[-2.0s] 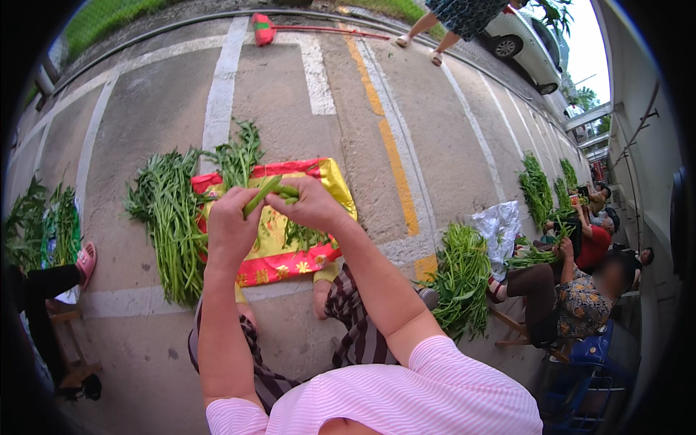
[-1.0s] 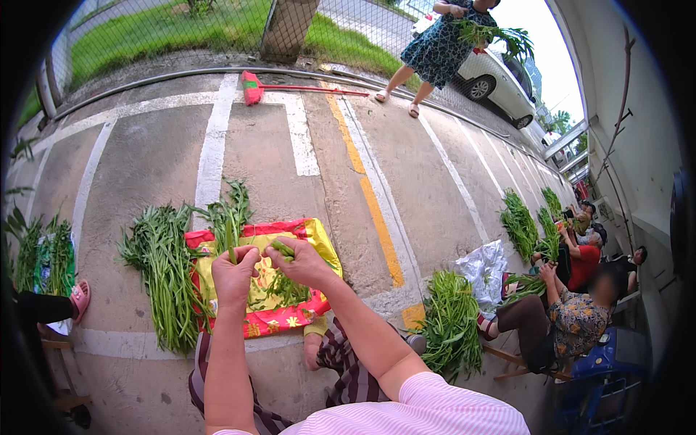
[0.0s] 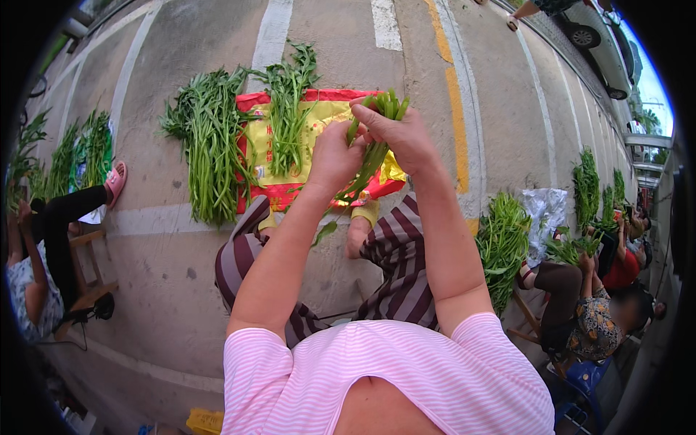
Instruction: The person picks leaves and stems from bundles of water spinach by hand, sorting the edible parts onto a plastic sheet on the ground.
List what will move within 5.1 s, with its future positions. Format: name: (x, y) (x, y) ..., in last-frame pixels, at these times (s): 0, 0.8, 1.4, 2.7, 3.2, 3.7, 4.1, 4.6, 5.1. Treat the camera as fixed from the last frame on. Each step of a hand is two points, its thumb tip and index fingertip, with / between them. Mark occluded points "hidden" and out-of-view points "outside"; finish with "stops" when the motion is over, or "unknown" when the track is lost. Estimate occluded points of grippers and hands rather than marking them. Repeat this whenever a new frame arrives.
small bunch of water spinach: (372, 147) (338, 137) (312, 137) (274, 115) stops
large bunch of water spinach: hidden hidden hidden hidden (216, 155) (202, 158) (222, 150) (224, 147) (234, 122)
left hand: (366, 140)/(361, 134) (287, 104)/(285, 99) (209, 109)/(215, 102) (188, 173)/(175, 170) (211, 184)/(198, 175) (184, 171)/(184, 167) (238, 187)/(226, 172) (225, 193)/(210, 174) (213, 180)/(198, 168)
right hand: (360, 107)/(359, 110) (366, 71)/(350, 81) (325, 53)/(322, 63) (248, 187)/(257, 174) (228, 183)/(245, 161) (219, 167)/(221, 169) (221, 162)/(218, 175) (222, 158)/(220, 163) (224, 135)/(227, 140)

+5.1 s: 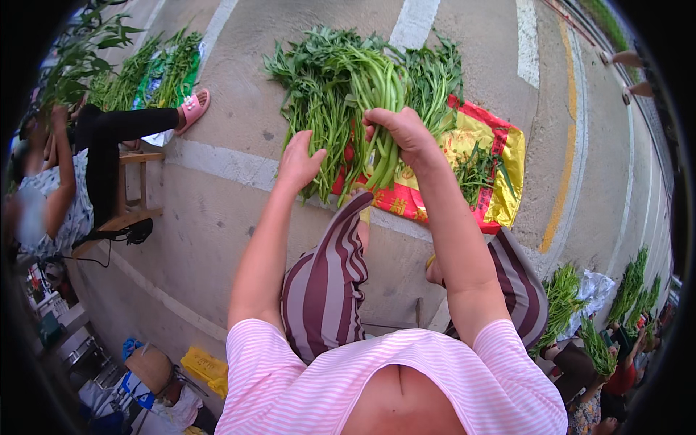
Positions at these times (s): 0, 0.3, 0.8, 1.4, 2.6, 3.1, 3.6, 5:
large bunch of water spinach: (381, 103) (445, 40) (356, 225) (407, 311) (414, 297) (421, 309) (394, 293) (362, 273)
left hand: (323, 152)/(307, 131) (356, 143)/(354, 127) (418, 238)/(424, 240) (418, 381)/(438, 351) (419, 338)/(434, 314) (434, 365)/(463, 324) (424, 344)/(440, 325) (394, 308)/(402, 286)
right hand: (367, 115)/(367, 121) (425, 97)/(435, 80) (404, 310)/(415, 263) (430, 364)/(425, 345) (439, 349)/(435, 322) (434, 359)/(440, 334) (480, 348)/(487, 330) (477, 318)/(477, 303)

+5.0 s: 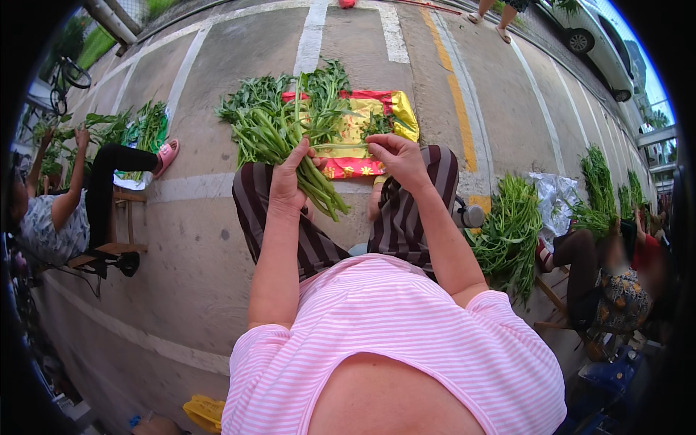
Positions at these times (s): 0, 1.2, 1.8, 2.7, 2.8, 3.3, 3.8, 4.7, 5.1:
large bunch of water spinach: (285, 147) (324, 82) (328, 78) (326, 72) (325, 73) (319, 70) (318, 68) (326, 73) (331, 74)
left hand: (303, 142)/(308, 139) (343, 89)/(343, 91) (356, 86)/(353, 84) (346, 82)/(344, 72) (346, 82)/(344, 72) (334, 70)/(334, 68) (328, 67)/(328, 58) (326, 77)/(328, 78) (307, 73)/(322, 79)
right hand: (372, 145)/(369, 140) (380, 71)/(380, 75) (402, 71)/(401, 72) (396, 79)/(401, 76) (393, 78)/(398, 74) (336, 80)/(331, 84) (342, 72)/(333, 79) (341, 105)/(349, 94) (342, 99)/(343, 98)

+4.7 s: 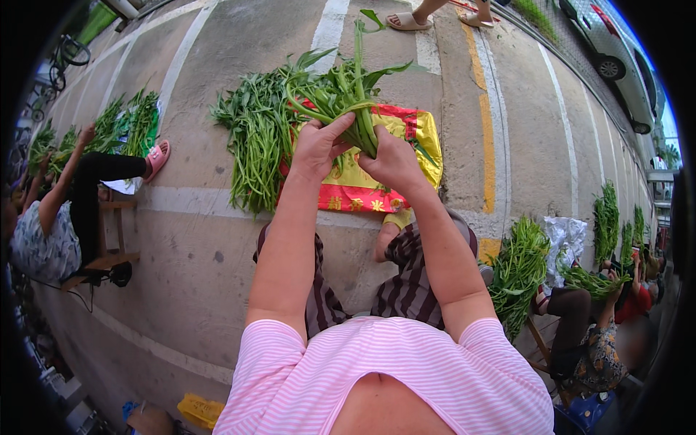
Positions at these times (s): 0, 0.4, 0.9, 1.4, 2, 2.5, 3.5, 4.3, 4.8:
large bunch of water spinach: (346, 107) (352, 112) (350, 103) (328, 117) (324, 113) (329, 109) (369, 117) (364, 100) (364, 104)
left hand: (345, 115)/(346, 113) (319, 103)/(338, 111) (369, 123)/(380, 125) (351, 114)/(361, 110) (351, 120)/(355, 112) (339, 107)/(350, 98) (369, 156)/(368, 129) (359, 108)/(378, 118) (382, 134)/(383, 126)
right hand: (361, 157)/(373, 139) (364, 152)/(363, 146) (351, 152)/(350, 145) (379, 110)/(345, 139) (380, 115)/(376, 111) (355, 138)/(358, 124) (374, 122)/(367, 129) (377, 110)/(361, 109) (377, 115)/(367, 115)

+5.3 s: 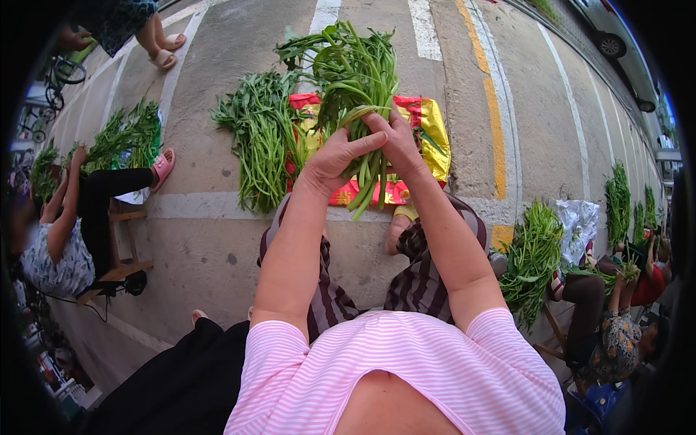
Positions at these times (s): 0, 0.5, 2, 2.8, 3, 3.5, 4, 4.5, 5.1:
large bunch of water spinach: (359, 100) (353, 102) (337, 103) (338, 101) (334, 101) (324, 101) (328, 102) (323, 99) (338, 100)
left hand: (381, 134)/(381, 120) (376, 135)/(372, 118) (359, 143)/(350, 126) (362, 133)/(355, 120) (356, 126)/(351, 115) (342, 115)/(343, 109) (339, 111)/(345, 103) (337, 112)/(341, 105) (357, 119)/(360, 115)
right hand: (367, 114)/(362, 106) (360, 113)/(375, 101) (359, 115)/(360, 104) (383, 99)/(382, 95) (382, 101)/(381, 95) (375, 114)/(373, 103) (367, 121)/(368, 116) (378, 107)/(373, 110) (403, 98)/(398, 100)

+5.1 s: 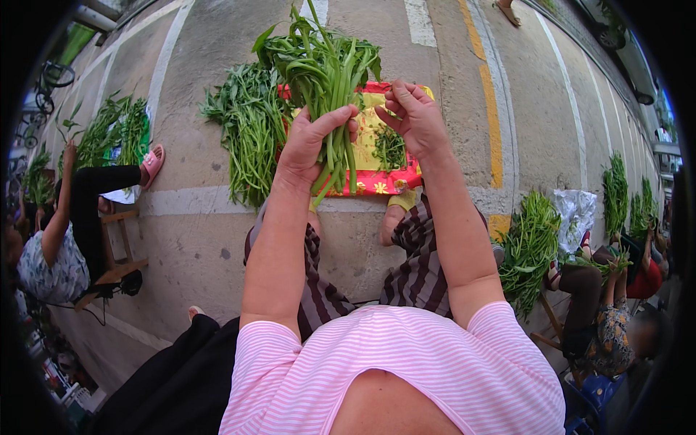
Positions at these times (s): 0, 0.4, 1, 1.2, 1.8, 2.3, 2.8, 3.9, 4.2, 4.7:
large bunch of water spinach: (326, 89) (328, 86) (333, 90) (332, 90) (333, 89) (342, 91) (338, 83) (327, 104) (345, 104) (372, 91)
left hand: (347, 109)/(350, 104) (359, 118)/(349, 103) (361, 126)/(350, 109) (361, 127)/(350, 110) (364, 125)/(352, 111) (366, 130)/(357, 115) (332, 146)/(328, 129) (347, 119)/(351, 118) (370, 128)/(370, 119) (386, 135)/(379, 122)
right hand: (396, 85)/(391, 88) (401, 92)/(401, 89) (362, 114)/(360, 101) (360, 117)/(359, 105) (355, 113)/(357, 110) (366, 107)/(362, 110) (394, 104)/(405, 91) (361, 100)/(354, 120) (380, 82)/(349, 107) (383, 80)/(364, 81)

